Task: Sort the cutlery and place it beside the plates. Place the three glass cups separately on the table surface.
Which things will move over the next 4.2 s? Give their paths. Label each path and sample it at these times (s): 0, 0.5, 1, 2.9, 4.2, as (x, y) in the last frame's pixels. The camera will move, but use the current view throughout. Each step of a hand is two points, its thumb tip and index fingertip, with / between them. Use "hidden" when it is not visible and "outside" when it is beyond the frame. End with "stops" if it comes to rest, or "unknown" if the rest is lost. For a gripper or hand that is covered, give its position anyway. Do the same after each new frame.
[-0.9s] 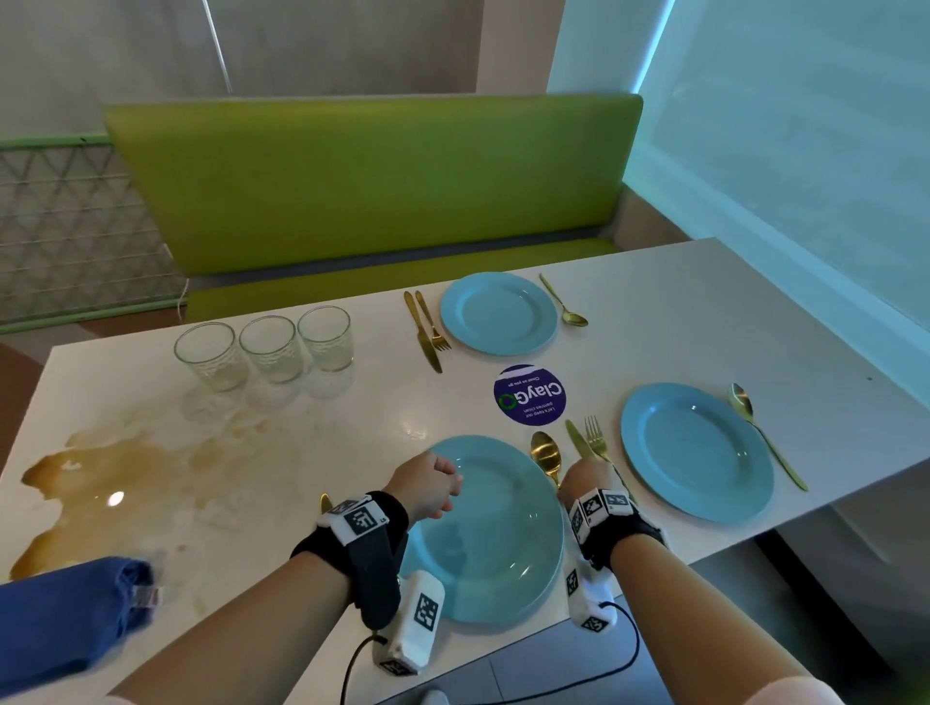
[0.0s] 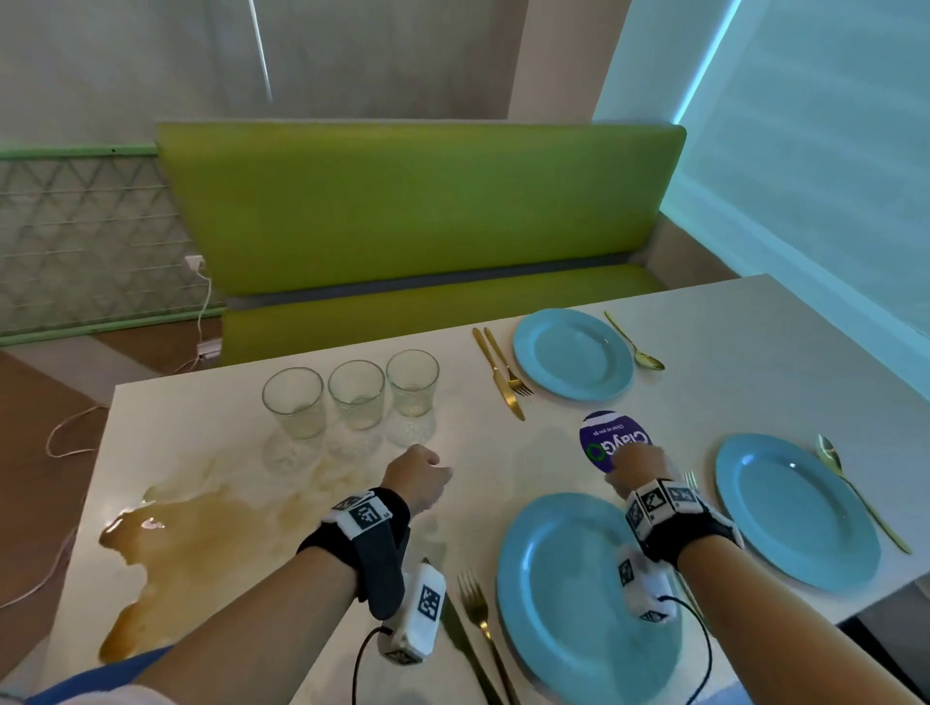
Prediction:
clear glass cup: (413, 384) (413, 384) (415, 378) (729, 400) (726, 405)
clear glass cup: (357, 394) (357, 394) (363, 393) (596, 405) (637, 419)
left hand: (450, 466)/(441, 462) (392, 432)/(334, 421) (390, 418)/(332, 405) (613, 439)/(576, 400) (521, 423)/(506, 417)
right hand: (612, 473)/(618, 467) (407, 418)/(457, 381) (398, 411)/(436, 363) (695, 412)/(750, 412) (623, 429)/(621, 414)

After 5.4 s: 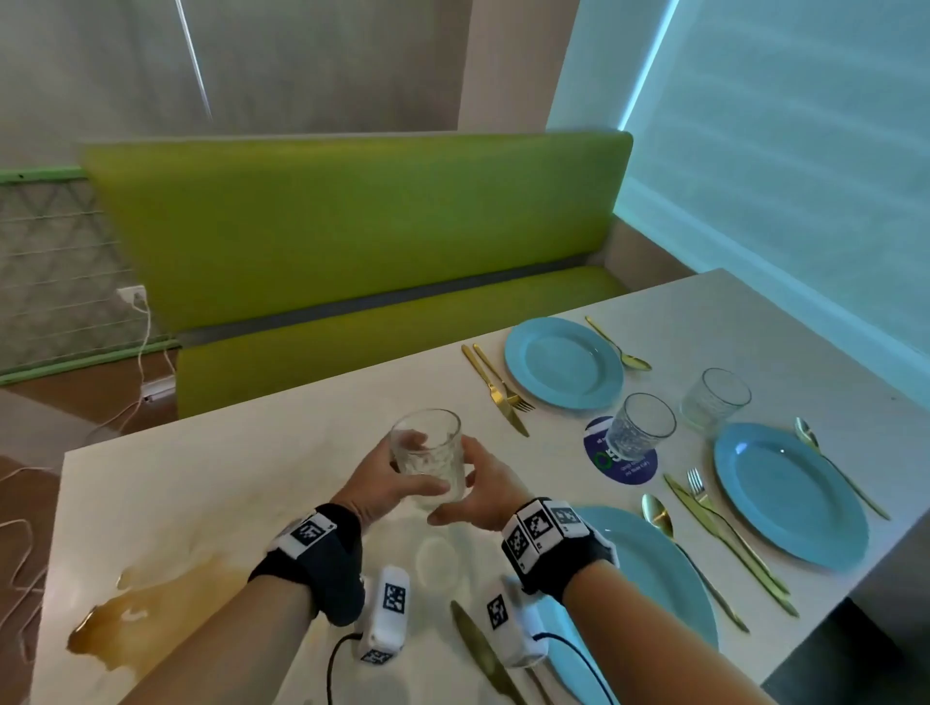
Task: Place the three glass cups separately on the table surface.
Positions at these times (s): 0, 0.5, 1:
clear glass cup: (429, 455) (530, 463) (547, 457)
left hand: (445, 491)/(425, 441) (552, 508)/(469, 455) (472, 502)/(420, 482)
right hand: (429, 518)/(450, 442) (515, 510)/(533, 455) (534, 495)/(557, 447)

